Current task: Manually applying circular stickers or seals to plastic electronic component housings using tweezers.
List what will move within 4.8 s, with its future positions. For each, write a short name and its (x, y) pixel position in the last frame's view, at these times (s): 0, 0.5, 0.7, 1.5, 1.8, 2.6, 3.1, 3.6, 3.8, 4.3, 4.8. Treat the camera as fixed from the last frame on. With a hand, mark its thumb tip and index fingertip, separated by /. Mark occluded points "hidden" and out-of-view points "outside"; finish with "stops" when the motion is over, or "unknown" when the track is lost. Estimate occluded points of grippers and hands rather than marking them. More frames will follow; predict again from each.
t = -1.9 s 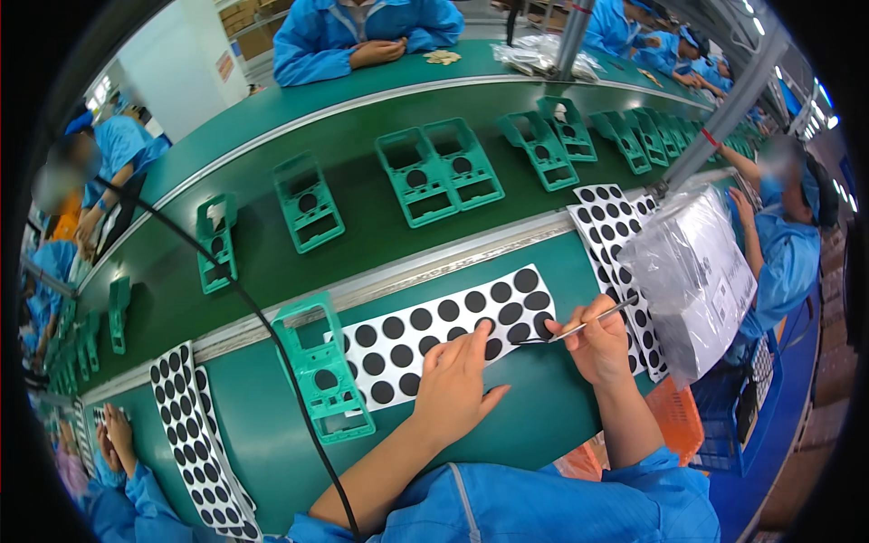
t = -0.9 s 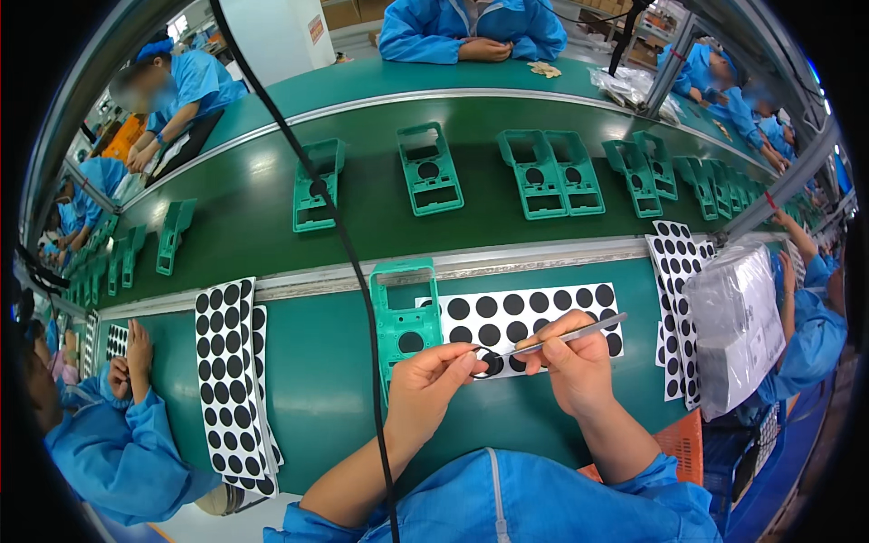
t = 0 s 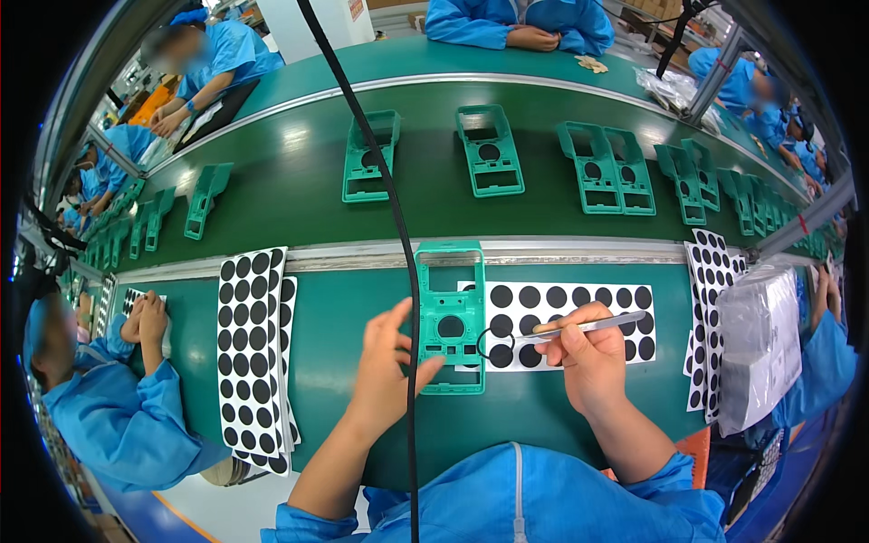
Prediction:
metal tweezers: (581, 327) (551, 329) (547, 329) (538, 327) (538, 327) (534, 329) (531, 332) (527, 333) (527, 335) (523, 336) (521, 344)
black ring seal: (494, 343) (467, 330) (465, 331) (459, 328) stops
left hand: (435, 360)/(408, 296) (444, 370)/(433, 312) (442, 372)/(434, 318) (438, 373)/(430, 319) (436, 372)/(429, 319) (437, 372)/(445, 331) (442, 367)/(450, 325) stops
right hand: (569, 328)/(568, 326) (532, 329)/(532, 325) (527, 330)/(527, 324) (515, 328)/(514, 324) (514, 328)/(512, 323) (505, 327)/(502, 323) (499, 330)/(498, 324) (495, 331)/(496, 327) (494, 332)/(494, 325) stops

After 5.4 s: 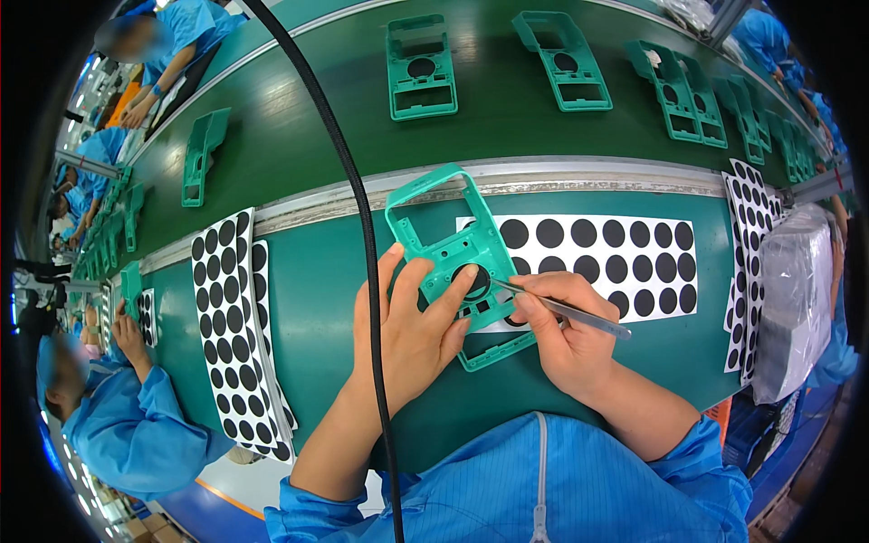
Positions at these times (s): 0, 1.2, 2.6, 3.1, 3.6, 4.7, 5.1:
metal tweezers: (563, 310) (543, 332) (525, 332) (502, 333) (499, 318) hidden hidden
black ring seal: (472, 282) (472, 282) (466, 278) (458, 278) (450, 272) hidden hidden
right hand: (522, 298)/(522, 288) (506, 323)/(504, 317) (500, 323)/(493, 318) (482, 321)/(475, 314) (476, 306)/(473, 297) (480, 245)/(477, 229) (478, 246)/(477, 237)

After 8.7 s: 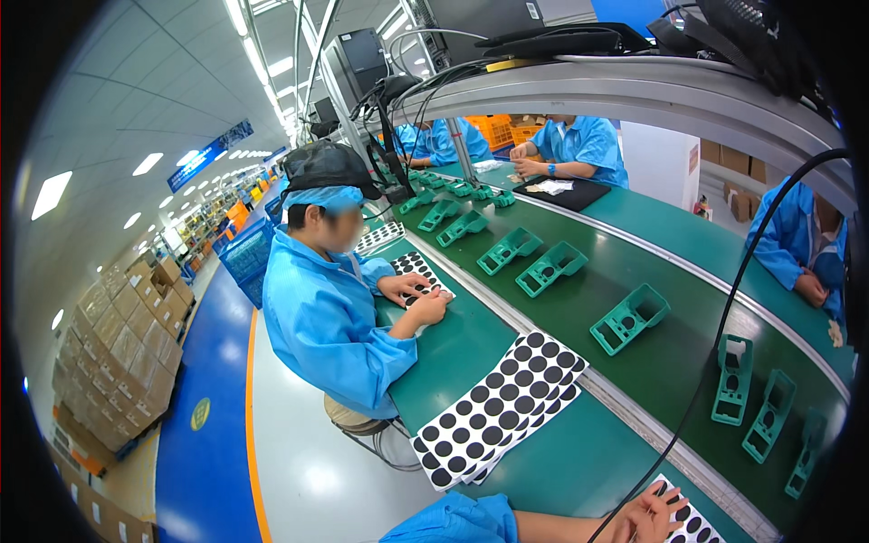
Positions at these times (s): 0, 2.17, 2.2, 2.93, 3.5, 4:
green plastic housing: (629, 319) (629, 319) (629, 319) (629, 319) (629, 319) (651, 330)
black ring seal: hidden outside outside outside outside (719, 542)
left hand: (651, 524)/(673, 505) outside outside outside (695, 521)/(718, 489) (648, 365)/(629, 313)
right hand: (628, 517)/(635, 507) outside stops

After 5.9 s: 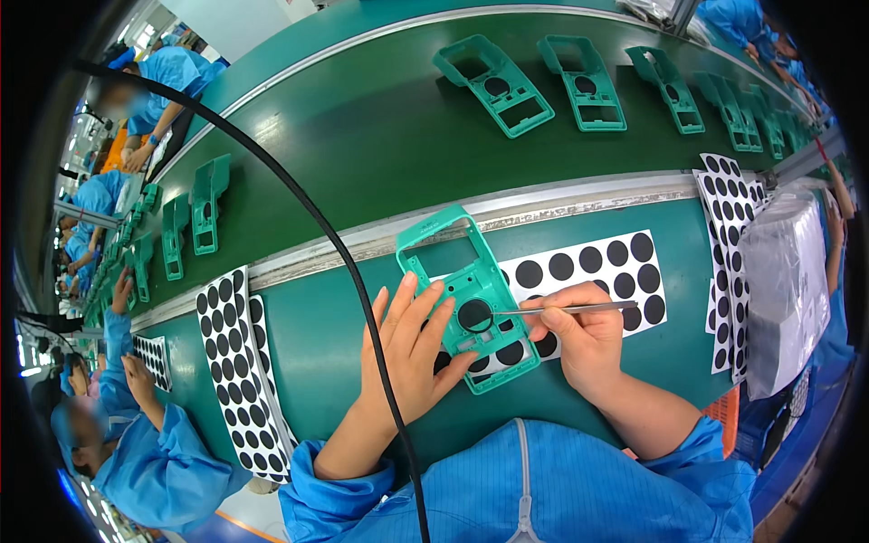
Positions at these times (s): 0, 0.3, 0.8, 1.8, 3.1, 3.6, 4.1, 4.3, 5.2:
metal tweezers: (568, 310) (565, 309) (564, 308) (560, 311) (543, 359) (542, 346) (586, 327) (598, 335) (688, 248)
green plastic housing: (468, 300) (467, 299) (470, 296) (469, 296) (457, 298) (459, 298) (487, 307) (477, 269) (613, 79)
black ring seal: (475, 315) (473, 315) (475, 312) (475, 311) (467, 312) (468, 313) (492, 321) (478, 276) (621, 79)
left hand: (467, 354)/(448, 304) (464, 354)/(451, 306) (465, 355)/(462, 314) (461, 351)/(475, 310) (468, 353)/(463, 322) (471, 355)/(461, 327) (440, 333)/(403, 283) (408, 264)/(380, 213) (624, 297)/(629, 255)
right hand: (547, 312)/(550, 305) (545, 312)/(547, 305) (540, 312)/(542, 306) (530, 314)/(529, 305) (514, 343)/(515, 339) (509, 345)/(505, 338) (551, 326)/(561, 313) (560, 331)/(573, 316) (675, 240)/(669, 238)

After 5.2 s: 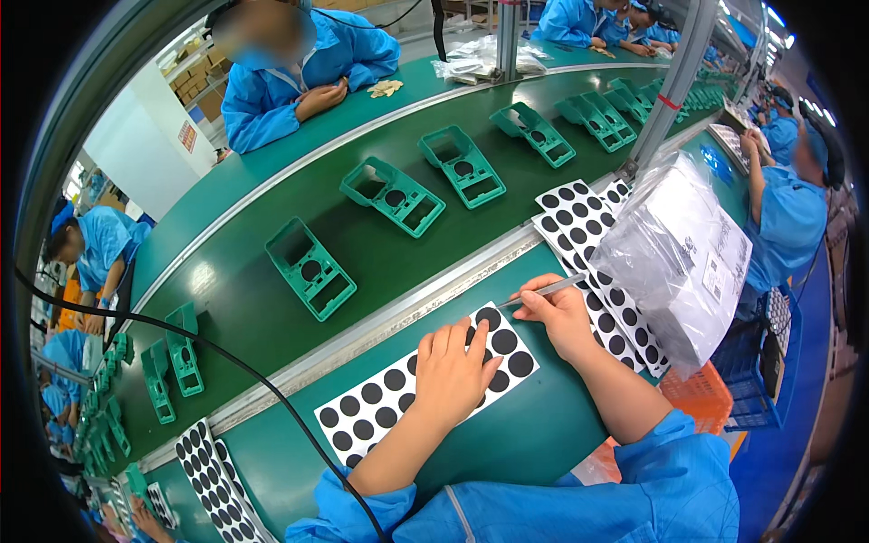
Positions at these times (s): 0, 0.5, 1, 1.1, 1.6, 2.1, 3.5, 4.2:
metal tweezers: (543, 292) (536, 277) (538, 283) (537, 283) (536, 283) (535, 285) (545, 318) (538, 298)
black ring seal: (487, 319) (487, 319) (487, 319) (487, 319) (487, 319) (487, 319) (501, 328) (479, 338)
left hand: (497, 361)/(485, 326) (496, 351)/(488, 317) (496, 351)/(488, 317) (496, 351)/(490, 318) (497, 351)/(488, 319) (496, 351)/(487, 319) (495, 347)/(501, 321) (466, 346)/(464, 331)
right hand: (526, 293)/(522, 293) (518, 281)/(517, 286) (519, 289)/(518, 291) (519, 288)/(518, 290) (517, 288)/(518, 291) (518, 288)/(517, 292) (528, 323)/(525, 325) (531, 296)/(529, 303)

